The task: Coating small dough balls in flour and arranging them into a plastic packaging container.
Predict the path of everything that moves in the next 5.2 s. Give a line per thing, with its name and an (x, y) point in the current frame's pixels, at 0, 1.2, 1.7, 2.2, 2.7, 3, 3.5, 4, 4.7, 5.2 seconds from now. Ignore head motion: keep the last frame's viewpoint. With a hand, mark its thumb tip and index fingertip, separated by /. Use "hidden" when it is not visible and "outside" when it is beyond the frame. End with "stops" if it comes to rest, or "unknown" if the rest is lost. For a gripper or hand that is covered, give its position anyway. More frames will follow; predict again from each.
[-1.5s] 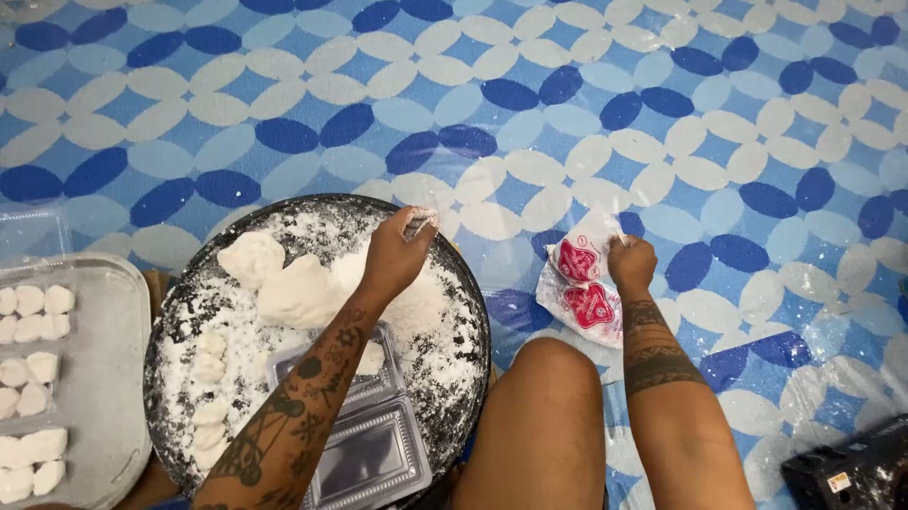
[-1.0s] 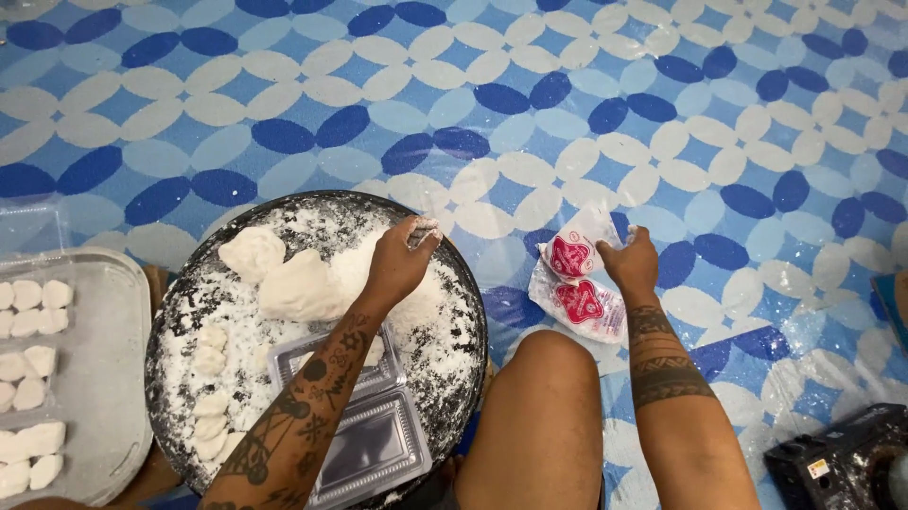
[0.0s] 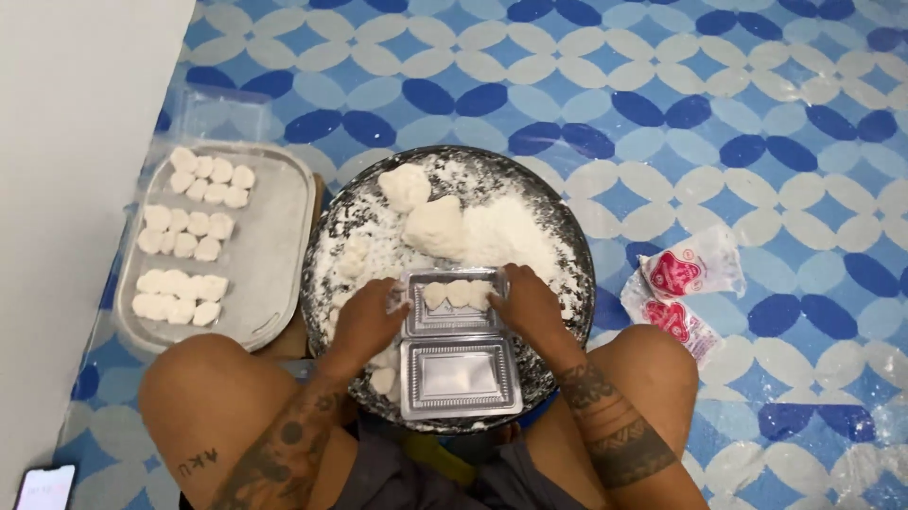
clear plastic clamshell container: (457, 340) (462, 386) (464, 383) (463, 387) stops
small white dough ball: hidden (394, 278) (400, 281) (458, 322) (448, 331) (448, 322) (439, 331) (435, 331) (431, 330) hidden
small white dough ball: (353, 256) (353, 256) (353, 256) (353, 256) (353, 256) (353, 256) (353, 256) (353, 256) (353, 261) (439, 304)
left hand: (411, 309)/(397, 287) (415, 333)/(407, 316) (404, 289)/(395, 270) (459, 331)/(457, 324) (440, 353)/(443, 332) (440, 337)/(435, 316) (436, 343)/(432, 327) (435, 336)/(437, 337) (356, 280)/(338, 260) (432, 329)/(431, 303)
right hand: (486, 298)/(501, 279) (499, 341)/(523, 313) (481, 329)/(490, 309) (468, 330)/(465, 318) (477, 332)/(483, 321) (453, 332)/(459, 319) (454, 352)/(453, 329) (457, 348)/(453, 337) (486, 326)/(485, 308) (483, 326)/(484, 307)

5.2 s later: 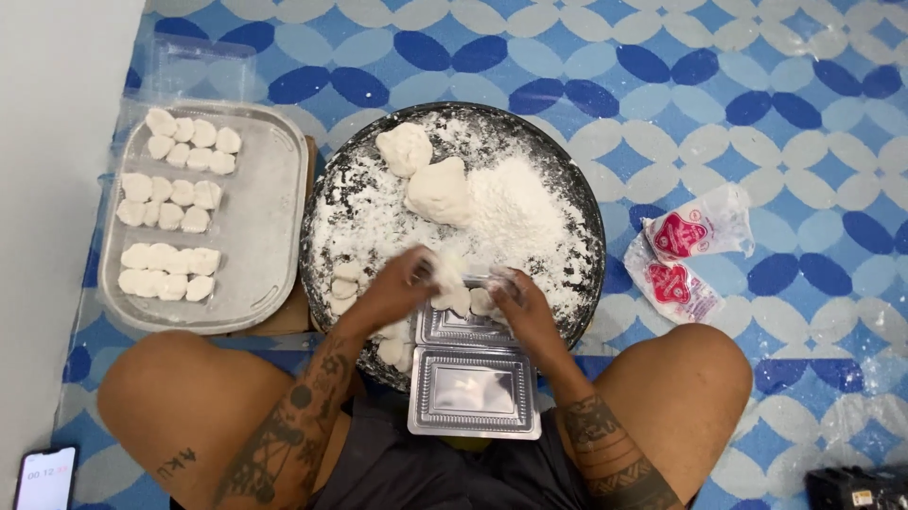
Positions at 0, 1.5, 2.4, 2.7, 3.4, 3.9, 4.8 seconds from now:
small white dough ball: (447, 271) (475, 286) (480, 291) (482, 286) (504, 309) (483, 305) (481, 315)
left hand: (443, 296)/(439, 270) (460, 285)/(462, 289) (466, 293)/(467, 280) (472, 295)/(463, 273) (469, 291)/(456, 276) (471, 318)/(476, 277) (477, 337)/(474, 321)
right hand: (495, 292)/(494, 272) (487, 295)/(484, 282) (489, 288)/(484, 280) (492, 286)/(491, 272) (509, 317)/(506, 296) (493, 324)/(491, 294) (492, 331)/(491, 314)

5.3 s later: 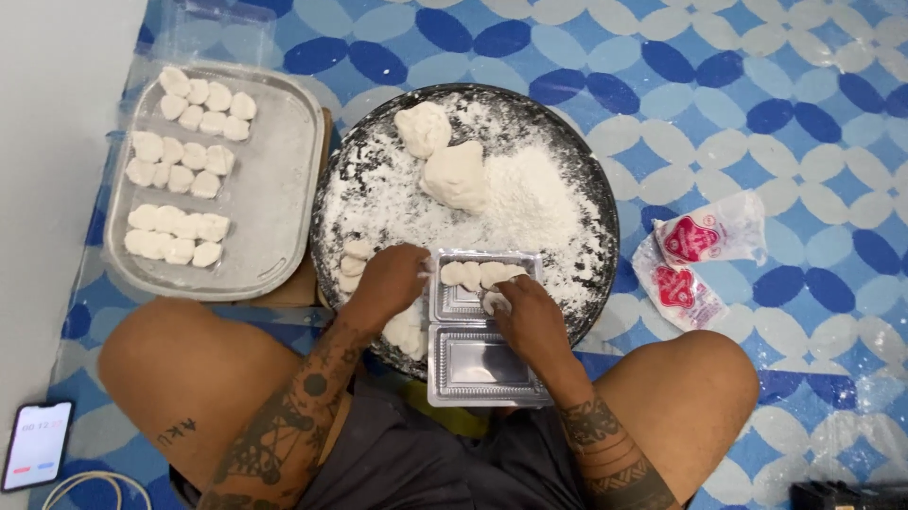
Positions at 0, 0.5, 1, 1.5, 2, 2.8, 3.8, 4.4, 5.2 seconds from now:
clear plastic clamshell container: (488, 327) (488, 327) (488, 327) (488, 327) (488, 327) (470, 319) (487, 327) stops
small white dough ball: (357, 249) (357, 249) (363, 251) (413, 236) (468, 243) (496, 259) (482, 273) (482, 275) (473, 300)
left hand: (424, 281)/(430, 257) (425, 352)/(424, 335) (364, 260)/(359, 241) (410, 239)/(403, 226) (464, 249)/(446, 231) (509, 237)/(503, 235) (461, 280)/(456, 283) (480, 289)/(474, 290) (449, 288)/(420, 249)
right hand: (500, 307)/(498, 290) (487, 314)/(486, 308) (491, 311)/(491, 297) (500, 279)/(499, 273) (507, 287)/(500, 266) (543, 284)/(553, 266) (502, 291)/(505, 272) (497, 289)/(497, 275) (483, 302)/(487, 290)

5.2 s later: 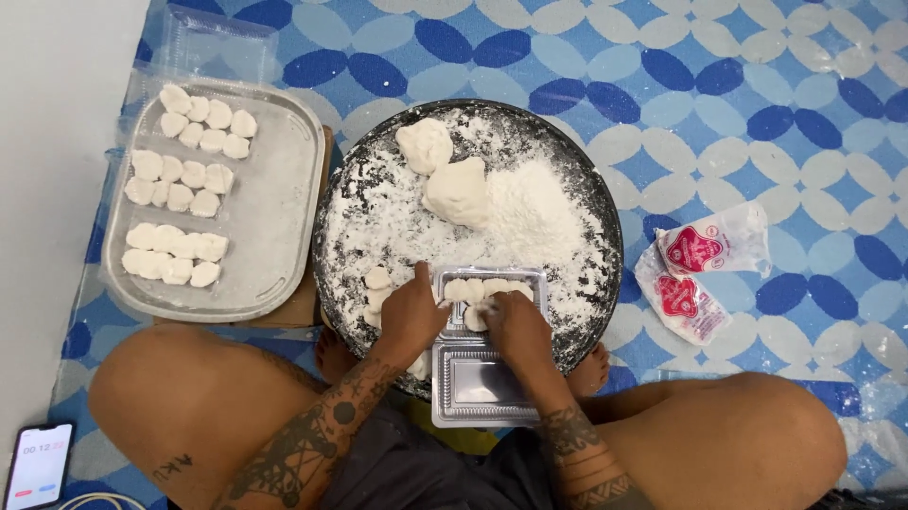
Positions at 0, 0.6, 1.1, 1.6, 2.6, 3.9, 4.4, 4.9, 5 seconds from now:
clear plastic clamshell container: (490, 344) (470, 328) stops
small white dough ball: (455, 290) (439, 275) hidden hidden hidden hidden hidden (438, 270) (438, 270)
small white dough ball: (477, 319) (460, 304) hidden hidden hidden hidden hidden hidden hidden
small white dough ball: hidden hidden (451, 286) (472, 282) (467, 281) (447, 294) (441, 299) stops
left hand: (452, 307)/(422, 268) (436, 285)/(409, 278) (458, 309)/(452, 278) (466, 292)/(460, 271) (457, 284)/(464, 278) (432, 293)/(436, 274) (430, 303)/(432, 275) (418, 287)/(419, 278) (414, 287)/(412, 270)
right hand: (486, 319)/(490, 307) (510, 298)/(527, 285) (483, 297)/(482, 285) (478, 297)/(473, 285) (498, 298)/(487, 288) (462, 324)/(455, 309) (465, 317)/(462, 299) (464, 319)/(450, 308) (459, 319)/(447, 305)

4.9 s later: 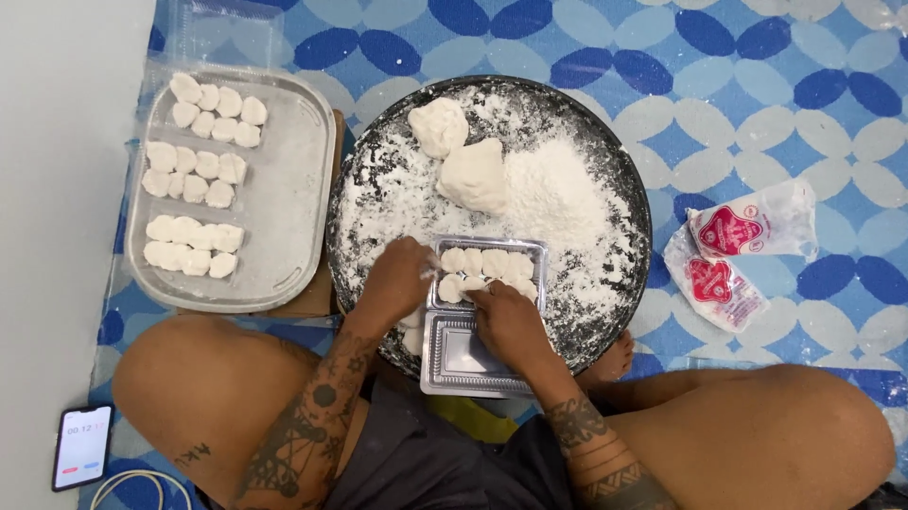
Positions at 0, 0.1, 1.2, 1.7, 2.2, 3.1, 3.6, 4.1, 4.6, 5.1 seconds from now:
clear plastic clamshell container: (484, 312) (484, 312) (487, 313) (489, 313) (482, 310) (510, 323) (418, 270) (320, 208) (326, 177) (331, 150)
small white dough ball: (451, 288) (451, 288) (452, 289) (453, 293) (443, 287) (445, 336) (377, 288) (297, 244) (315, 207) (308, 176)
left hand: (433, 277)/(434, 269) (428, 277)/(427, 260) (435, 250)/(433, 237) (451, 260)/(456, 249) (442, 248)/(452, 232) (436, 297)/(449, 257) (350, 252)/(343, 217) (251, 225)/(243, 237) (287, 241)/(271, 238) (290, 210)/(268, 202)
right hand: (480, 311)/(466, 299) (475, 311)/(462, 295) (548, 269)/(555, 246) (542, 267)/(553, 249) (528, 267)/(542, 254) (572, 269)/(539, 265) (444, 290)/(446, 246) (331, 209)/(372, 180) (326, 166)/(348, 153) (332, 203)/(361, 179)

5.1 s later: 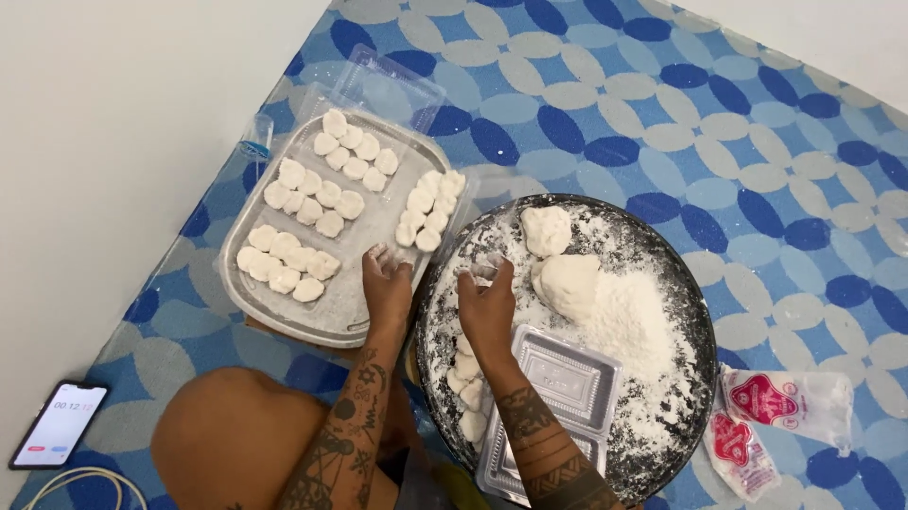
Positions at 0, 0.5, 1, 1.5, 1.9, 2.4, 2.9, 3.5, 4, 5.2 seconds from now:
clear plastic clamshell container: (457, 224) (452, 203) stops
clear plastic clamshell container: (548, 417) (548, 417) (552, 417) (547, 418) (550, 417) (567, 430) stops
small white dough ball: (467, 344) (467, 344) (467, 344) (497, 355) (527, 366) (576, 384) (552, 353) (558, 360) (560, 373) (550, 362)
small white dough ball: (467, 366) (467, 366) (467, 366) (497, 374) (525, 381) (565, 391) (576, 379) (586, 374) (583, 382) (599, 376)
left hand: (408, 267)/(382, 250) (414, 255)/(388, 240) (444, 270)/(433, 254) (474, 361)/(474, 330) (472, 363)/(468, 346) (585, 384)/(588, 392) (564, 361)/(561, 351) (573, 380)/(565, 355) (566, 388)/(558, 363) (568, 374)/(555, 358)
right hand: (463, 279)/(486, 263) (479, 253)/(499, 225) (548, 341)/(549, 326) (586, 416)/(615, 408) (603, 416)/(619, 407) (573, 419)/(571, 381) (585, 388)/(590, 364) (602, 390)/(608, 373) (599, 398)/(592, 385) (600, 389)/(617, 382)

